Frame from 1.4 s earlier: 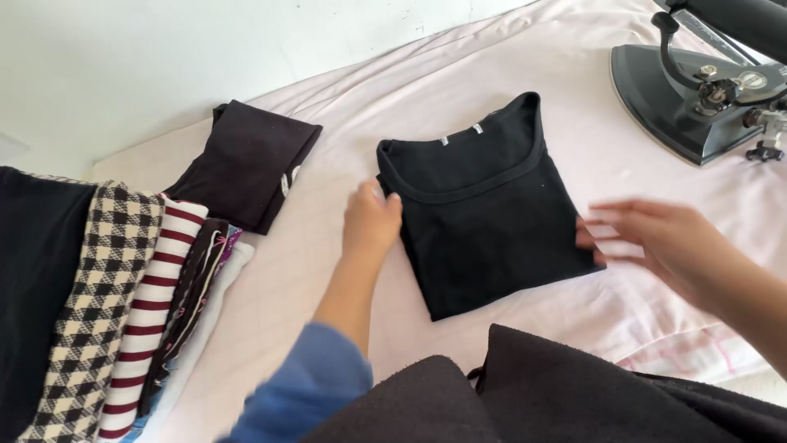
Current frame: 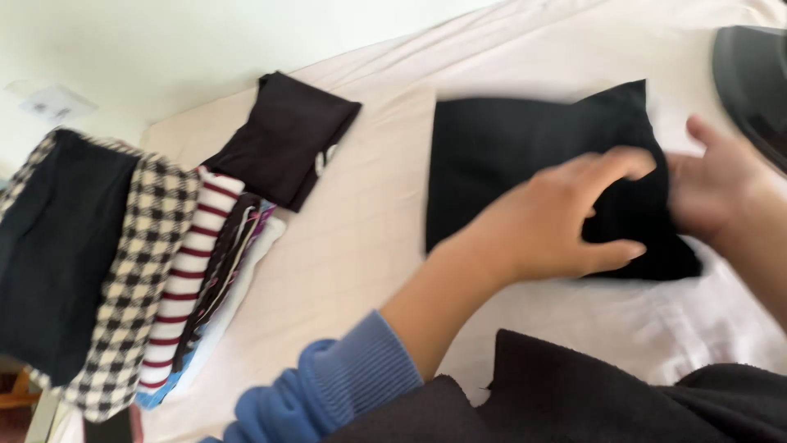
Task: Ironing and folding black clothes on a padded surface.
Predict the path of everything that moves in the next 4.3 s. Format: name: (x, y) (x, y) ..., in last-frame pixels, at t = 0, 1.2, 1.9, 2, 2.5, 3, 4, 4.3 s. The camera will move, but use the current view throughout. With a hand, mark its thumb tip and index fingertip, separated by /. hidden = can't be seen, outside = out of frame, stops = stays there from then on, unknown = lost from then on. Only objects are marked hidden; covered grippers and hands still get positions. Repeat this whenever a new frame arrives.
black short-sleeved T-shirt: (541, 178) (579, 208) (560, 191) (558, 191) (554, 198) (547, 197) (538, 216) (525, 210)
left hand: (637, 253)/(648, 167) (570, 119)/(557, 127) (332, 146)/(341, 148) (329, 155)/(337, 157) (330, 231)/(316, 204) (360, 231)/(343, 224) (338, 257)/(311, 225) (336, 266)/(316, 224)
right hand: (686, 120)/(615, 154) (628, 158)/(621, 104) (730, 124)/(730, 69) (726, 131)/(726, 77) (746, 166)/(730, 119) (780, 241)/outside unknown

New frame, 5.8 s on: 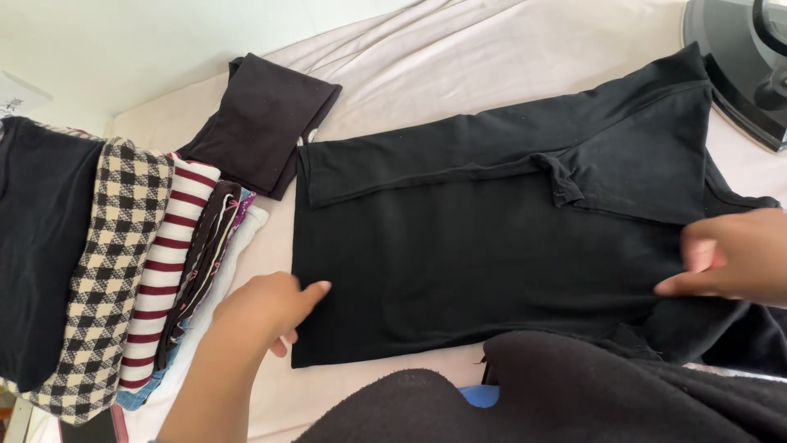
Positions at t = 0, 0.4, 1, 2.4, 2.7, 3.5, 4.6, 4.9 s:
black short-sleeved T-shirt: (516, 228) (515, 227) (522, 243) (539, 208) (570, 197) (565, 216) (556, 200) (505, 223)
black steam iron with blue hose: (744, 64) (744, 64) (744, 64) (744, 64) (744, 64) (744, 64) outside (638, 192)
left hand: (325, 285)/(301, 313) (335, 251)/(307, 252) (324, 237)/(304, 218) (523, 87)/(518, 69) outside (682, 49)/(673, 31) (548, 33)/(521, 42) (506, 7)/(499, 6)
right hand: (665, 284)/(710, 262) (721, 234)/outside (782, 334)/outside (636, 203)/(659, 152) (690, 210)/(722, 166) (642, 174)/(709, 109) outside (581, 161)/(625, 134)

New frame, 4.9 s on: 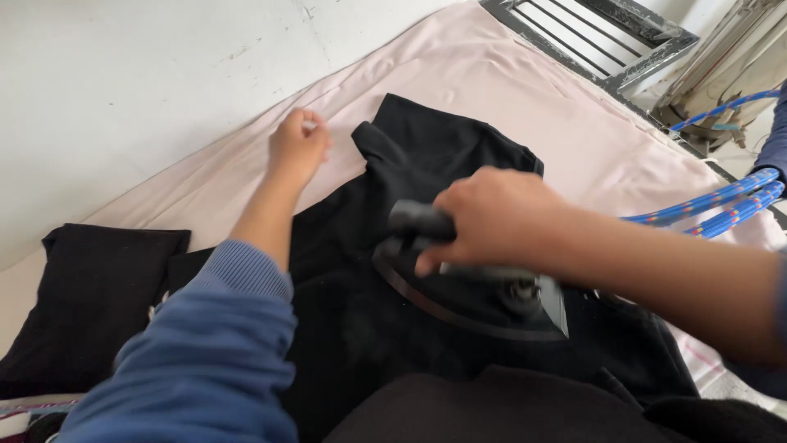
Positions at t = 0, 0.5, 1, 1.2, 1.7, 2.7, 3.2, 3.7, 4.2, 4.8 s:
black short-sleeved T-shirt: (406, 308) (406, 308) (406, 308) (406, 308) (406, 308) (444, 267) (453, 277) (431, 283) stops
black steam iron with blue hose: (482, 281) (496, 263) (417, 225) (360, 327) (295, 231) (594, 229) (556, 171) (508, 109) (532, 109) (447, 124)
left hand: (330, 135)/(324, 134) (292, 226)/(279, 230) (236, 245)/(230, 242) (202, 255)/(202, 235) (181, 241)/(177, 232) (400, 88)/(380, 84) (387, 138)/(370, 147) (323, 131)/(322, 129) (348, 103)/(345, 100) (327, 78)/(331, 75)
right hand: (425, 272)/(454, 229) (453, 262)/(479, 232) (352, 232)/(392, 202) (296, 364)/(328, 303) (232, 241)/(286, 207) (566, 202)/(607, 181) (523, 156)/(568, 129) (482, 99)/(503, 61) (517, 92)/(540, 66) (397, 122)/(431, 91)

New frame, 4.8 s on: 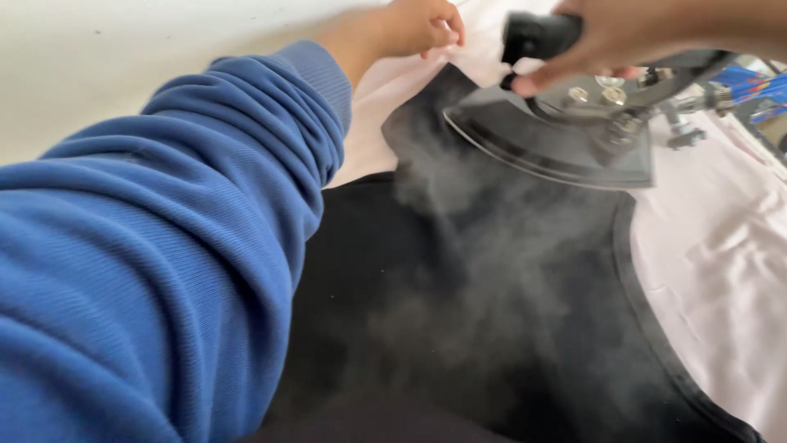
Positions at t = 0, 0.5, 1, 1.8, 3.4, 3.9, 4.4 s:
black short-sleeved T-shirt: (455, 283) (446, 269) (486, 269) (465, 273) (600, 123) (643, 202) (661, 228)
black steam iron with blue hose: (572, 123) (605, 208) (701, 60) outside stops
left hand: (449, 40)/(453, 38) (442, 62)/(438, 54) unknown
right hand: (533, 106)/(578, 82) (592, 216)/(614, 171) (568, 69)/(599, 29) (631, 330)/(657, 287) unknown

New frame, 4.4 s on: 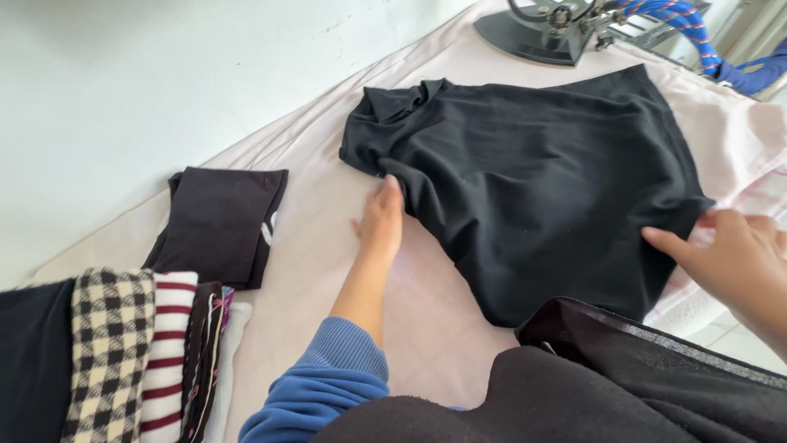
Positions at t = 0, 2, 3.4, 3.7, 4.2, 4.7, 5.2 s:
black short-sleeved T-shirt: (535, 191) (520, 242) (493, 153) (459, 108) (470, 126) (453, 153) (461, 160)
black steam iron with blue hose: (544, 27) (544, 27) (544, 27) (544, 27) outside (553, 93) (550, 98)
left hand: (392, 186)/(389, 185) (348, 215)/(323, 191) (402, 45)/(390, 32) (403, 59)/(392, 47) (399, 59)/(390, 52) (390, 70)/(384, 46) (400, 73)/(405, 59)

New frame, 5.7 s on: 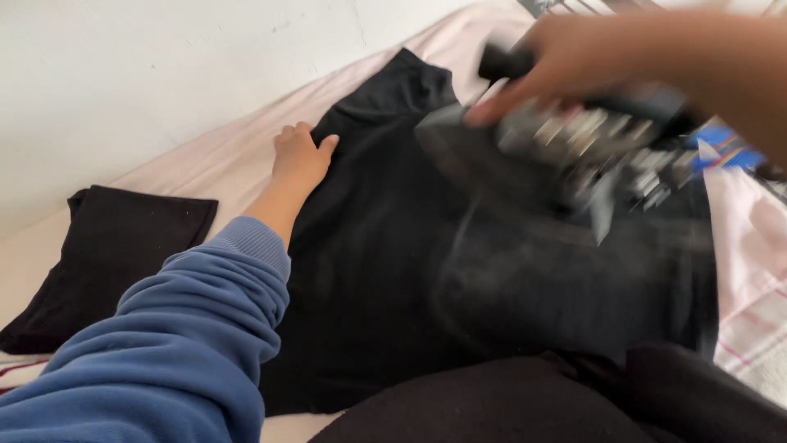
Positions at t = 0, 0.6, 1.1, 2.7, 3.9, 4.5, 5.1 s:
black short-sleeved T-shirt: (473, 252) (473, 252) (450, 263) (479, 245) (491, 261) (482, 264) (485, 257)
black steam iron with blue hose: (541, 154) (522, 143) (468, 201) (621, 70) (621, 70) hidden hidden
left hand: (329, 133)/(308, 131) (287, 143)/(275, 137) (229, 282)/(215, 291) (347, 82)/(327, 80) (324, 132)/(324, 137) (335, 170)/(335, 180) (321, 115)/(319, 122)
right hand: (491, 133)/(545, 111) (477, 109)/(529, 97) (416, 176)/(466, 157) unknown

